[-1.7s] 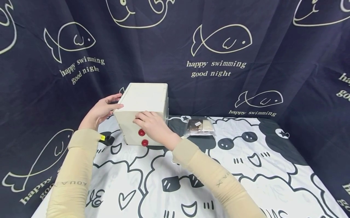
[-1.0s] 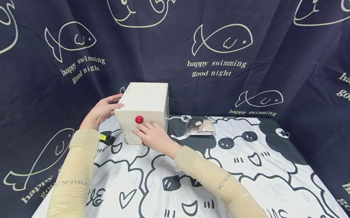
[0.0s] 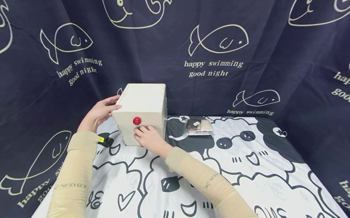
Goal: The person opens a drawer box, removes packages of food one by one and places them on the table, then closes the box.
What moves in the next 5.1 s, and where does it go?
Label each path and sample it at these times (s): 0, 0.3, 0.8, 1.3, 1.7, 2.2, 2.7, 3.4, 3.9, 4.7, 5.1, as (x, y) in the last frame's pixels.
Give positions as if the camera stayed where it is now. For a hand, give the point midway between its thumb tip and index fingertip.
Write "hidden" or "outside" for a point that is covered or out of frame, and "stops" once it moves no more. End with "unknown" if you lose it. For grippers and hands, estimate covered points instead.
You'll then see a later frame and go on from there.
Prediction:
white middle drawer with red knob: (140, 133) (140, 133) (140, 132) (140, 132) (140, 133) (140, 133) (139, 134) (139, 136) (138, 137) stops
right hand: (141, 136) (141, 137) (141, 136) (141, 136) (141, 136) (140, 138) (140, 141) (138, 148) (137, 151) (137, 153) (135, 156)

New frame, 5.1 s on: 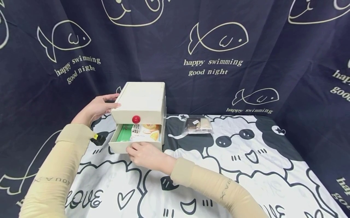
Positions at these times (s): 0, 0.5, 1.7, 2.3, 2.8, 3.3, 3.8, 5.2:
right hand: (134, 155) (132, 161) (131, 167) (136, 155) (143, 148) (143, 148) (142, 148) (141, 145)

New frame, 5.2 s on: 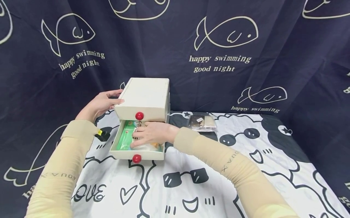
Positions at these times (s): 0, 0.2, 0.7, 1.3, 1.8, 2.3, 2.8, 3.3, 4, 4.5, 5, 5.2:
right hand: (144, 142) (146, 140) (150, 138) (147, 140) (144, 140) (145, 137) (145, 135) (146, 132) (152, 136) (156, 129) (155, 129) (154, 131)

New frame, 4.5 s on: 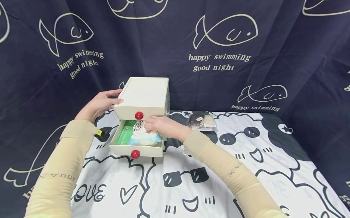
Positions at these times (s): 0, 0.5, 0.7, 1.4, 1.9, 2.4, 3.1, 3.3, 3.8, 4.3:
white and blue icing sugar bag: (146, 133) (143, 133) (142, 134) (140, 136) (143, 137) (157, 132) (170, 130) (174, 128) (188, 123) (198, 122)
right hand: (156, 129) (154, 129) (153, 130) (149, 133) (155, 130) (170, 124) (184, 123) (190, 121) (205, 116) (216, 115)

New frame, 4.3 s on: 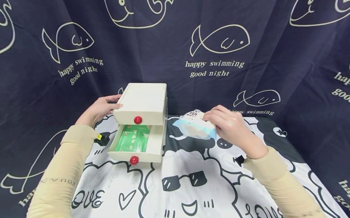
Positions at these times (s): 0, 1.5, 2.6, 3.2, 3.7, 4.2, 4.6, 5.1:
white and blue icing sugar bag: (195, 124) (224, 115) (233, 118) (234, 119) (236, 122) (237, 125) stops
right hand: (212, 117) (240, 113) (243, 116) (240, 116) (238, 119) (237, 121) (236, 122) (234, 124)

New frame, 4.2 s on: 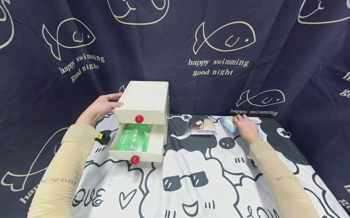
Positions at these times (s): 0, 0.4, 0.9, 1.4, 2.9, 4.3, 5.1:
right hand: (240, 121) (239, 123) (237, 124) (237, 126) (227, 122) (202, 114) (184, 114)

